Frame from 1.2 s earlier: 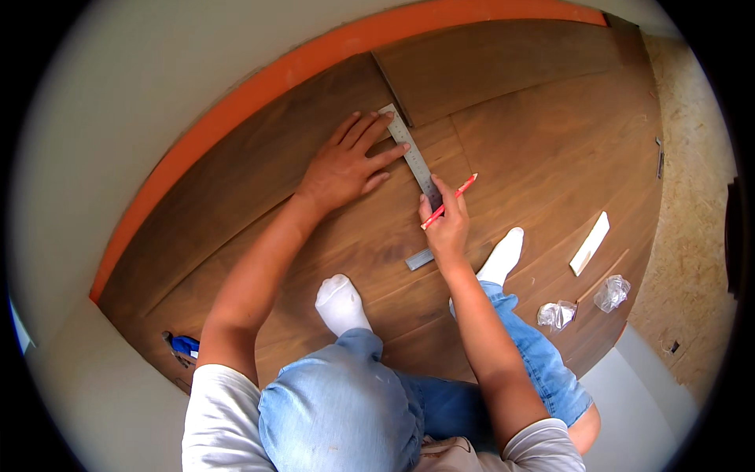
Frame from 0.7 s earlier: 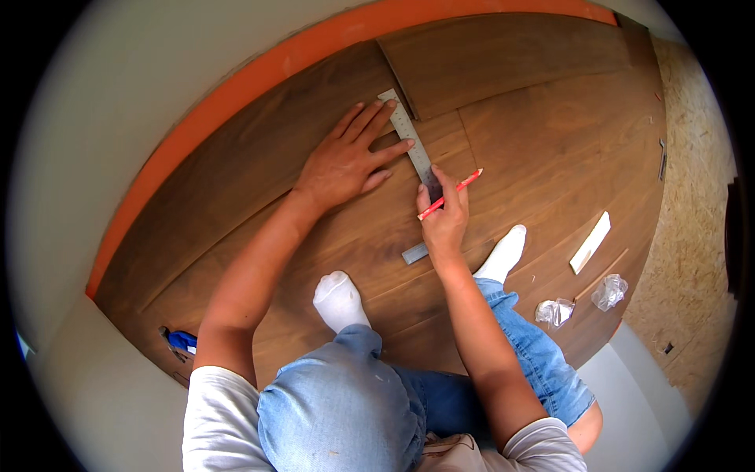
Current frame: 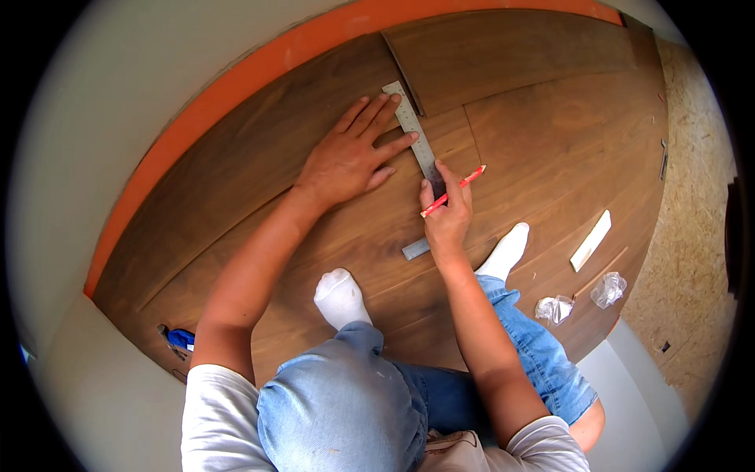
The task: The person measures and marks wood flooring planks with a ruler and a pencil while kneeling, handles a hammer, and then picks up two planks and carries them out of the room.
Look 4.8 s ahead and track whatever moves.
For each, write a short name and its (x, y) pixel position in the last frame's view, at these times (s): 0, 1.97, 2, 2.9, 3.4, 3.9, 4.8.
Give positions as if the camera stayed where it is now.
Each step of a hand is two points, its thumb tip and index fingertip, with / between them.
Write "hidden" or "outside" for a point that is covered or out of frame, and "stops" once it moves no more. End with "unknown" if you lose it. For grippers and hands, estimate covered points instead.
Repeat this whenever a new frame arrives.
steel L-shaped try square: (422, 153) (407, 155) (394, 156) (174, 317) (132, 292) (124, 284) (118, 282)
red pencil: (454, 191) (428, 178) (417, 181) (211, 295) (254, 259) stops
left hand: (391, 166)/(416, 136) (378, 153)/(390, 122) (365, 160)/(367, 128) (188, 334)/(187, 321) (131, 293)/(129, 292) (124, 284)/(120, 283) (112, 272)/(106, 271)
right hand: (427, 184)/(439, 164) (409, 175)/(422, 153) (399, 179)/(412, 155) (206, 308)/(195, 296) (256, 257)/(238, 260) (262, 259)/(240, 259) (262, 260)/(240, 261)

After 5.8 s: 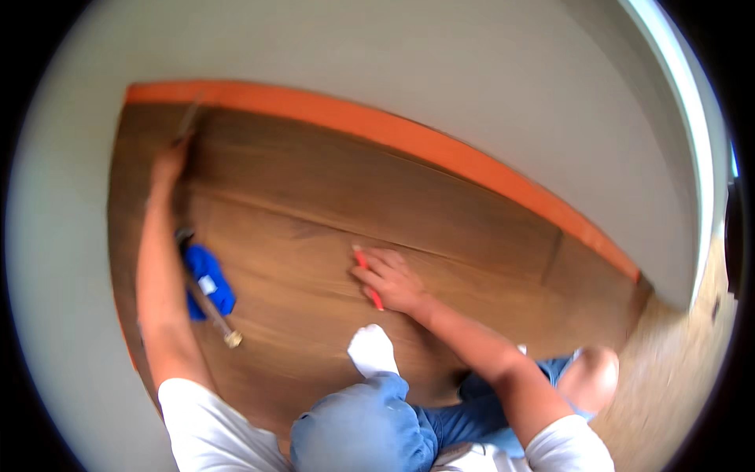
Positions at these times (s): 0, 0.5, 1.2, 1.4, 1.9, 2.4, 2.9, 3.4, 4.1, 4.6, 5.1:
steel L-shaped try square: (182, 139) (172, 144) (195, 146) (230, 136) (202, 149) stops
red pencil: (368, 278) (361, 274) (415, 208) (443, 207) (440, 227) stops
left hand: (191, 131)/(184, 137) (179, 138)/(173, 142) (205, 133)/(200, 135) (244, 128)/(233, 135) (211, 134)/(203, 138) (216, 130)/(209, 118) (215, 128)/(209, 114) (216, 128)/(209, 116) stops
right hand: (370, 284)/(361, 269) (359, 282)/(354, 265) (410, 211)/(413, 185) (437, 204)/(443, 181) (435, 226)/(437, 208) (438, 228)/(437, 212) stops

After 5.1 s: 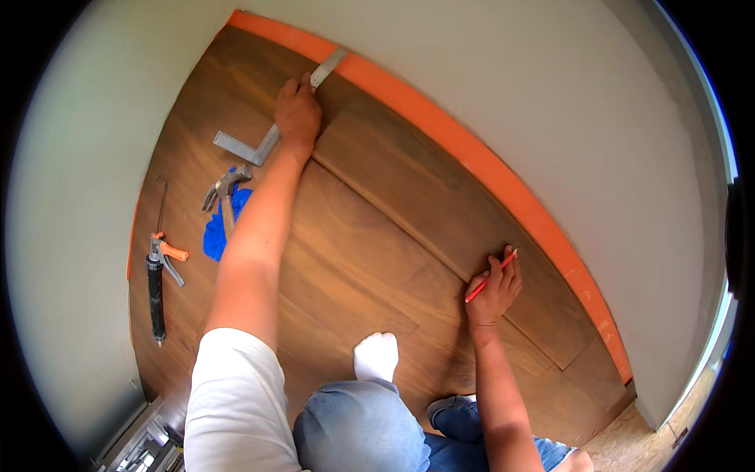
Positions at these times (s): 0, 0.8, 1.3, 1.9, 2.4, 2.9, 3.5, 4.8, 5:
steel L-shaped try square: (295, 106) (303, 103) (257, 196) (282, 266) (249, 248) (232, 215) (250, 250) (244, 231) (247, 226)
red pencil: (491, 276) (490, 277) (495, 272) (497, 271) (498, 270) (495, 269) (497, 269) (376, 148) (364, 145)
left hand: (311, 90)/(308, 76) (312, 91)/(309, 77) (307, 138)/(296, 120) (336, 210)/(321, 195) (295, 174)/(292, 155) (267, 123)/(272, 118) (324, 166)/(310, 147) (320, 169)/(311, 149) (319, 170)/(311, 151)

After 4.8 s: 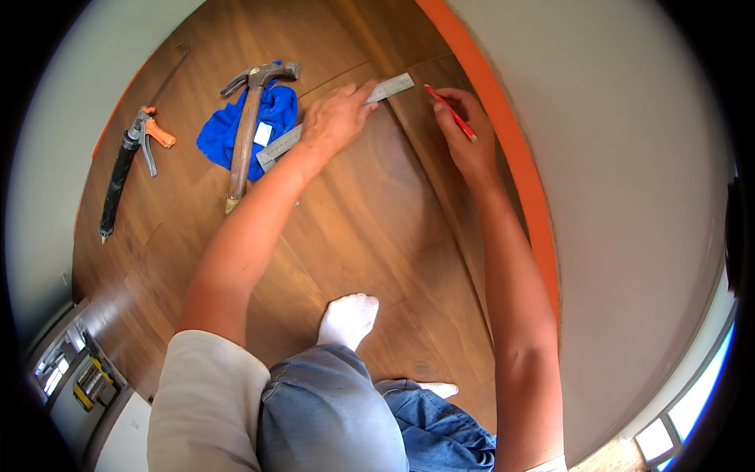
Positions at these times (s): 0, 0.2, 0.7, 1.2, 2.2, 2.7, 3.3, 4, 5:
steel L-shaped try square: (324, 122) (331, 116) (348, 119) (356, 142) (351, 265) (431, 334) stops
red pencil: (451, 112) (440, 104) (448, 94) (497, 268) (527, 363) (533, 355) (499, 407) (462, 416) (488, 415)
flooring plank with pale grooved underside: hidden hidden hidden hidden (539, 398) (536, 391) (525, 414) (528, 417) (521, 363)
left hand: (374, 104)/(374, 80) (373, 105)/(373, 83) (373, 106)/(371, 84) (369, 120)/(367, 94) (328, 165)/(338, 137) (411, 217)/(447, 194) (441, 257)/(454, 233) (497, 386)/(487, 377) (377, 149)/(386, 102)
right hand: (442, 105)/(440, 96) (432, 97)/(430, 90) (434, 87)/(428, 87) (485, 255)/(486, 250) (512, 367)/(542, 353) (517, 368)/(542, 347) (502, 405)/(508, 405) (468, 415)/(481, 415) (492, 412)/(496, 401)

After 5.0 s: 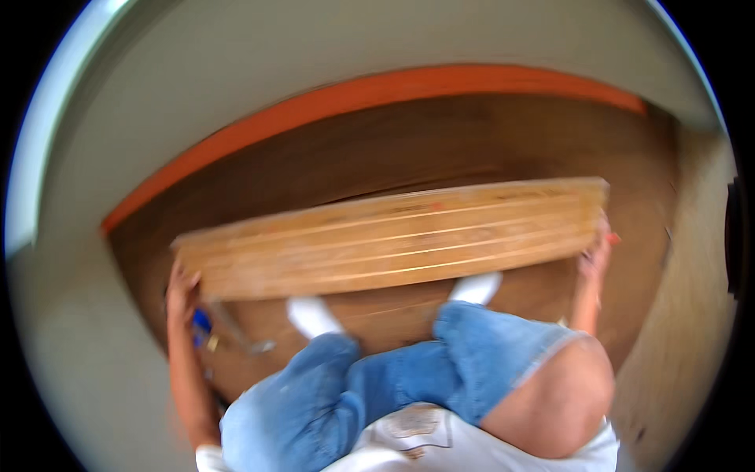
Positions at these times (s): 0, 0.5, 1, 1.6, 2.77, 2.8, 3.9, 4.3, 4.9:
red pencil: (611, 238) (611, 239) (605, 242) (614, 256) (595, 260) (595, 260) (591, 245) (611, 219) (616, 214)
flooring plank with pale grooved underside: (395, 242) (382, 245) (383, 246) (407, 246) (416, 256) (416, 256) (409, 262) (377, 253) (376, 252)
left hand: (201, 271)/(192, 244) (207, 243)/(201, 235) (198, 237)/(196, 233) (209, 224)/(210, 221) (170, 246)/(171, 245) (172, 245)/(172, 244) (162, 258)/(165, 254) (198, 235)/(197, 234) (200, 234)/(200, 234)
right hand: (610, 231)/(602, 214) (599, 235)/(599, 226) (594, 235)/(595, 224) (605, 249)/(606, 241) (577, 246)/(579, 237) (577, 246)/(580, 237) (572, 241)/(574, 234) (595, 226)/(594, 225) (601, 215)/(603, 227)

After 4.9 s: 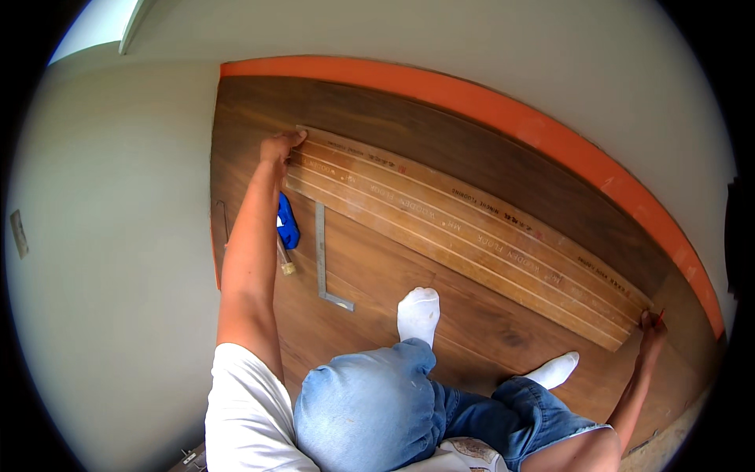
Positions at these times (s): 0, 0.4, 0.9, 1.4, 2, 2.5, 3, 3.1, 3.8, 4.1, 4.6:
red pencil: (658, 319) (660, 317) (654, 313) (648, 309) (650, 312) (672, 289) (646, 291) (632, 270) (310, 113) (377, 159) (519, 284)
flooring plank with pale grooved underside: (471, 232) (469, 231) (471, 240) (479, 239) (477, 237) (469, 239) (470, 237) (468, 229) (460, 217) (460, 207) (454, 215)
left hand: (306, 132)/(303, 133) (306, 133)/(304, 133) (290, 137)/(290, 136) (290, 132)/(291, 134) (293, 134)/(294, 135) (293, 133)/(293, 135) (302, 135)/(300, 135) (303, 134)/(301, 134) (316, 137)/(309, 138) (320, 131)/(315, 133) (313, 129)/(312, 128)
right hand: (647, 312)/(644, 323) (648, 312)/(644, 322) (641, 311)/(640, 313) (634, 302)/(632, 307) (635, 304)/(634, 309) (674, 280)/(668, 290) (648, 278)/(641, 286) (626, 259)/(620, 267) (296, 116)/(307, 119) (385, 139)/(390, 136) (507, 274)/(501, 242)

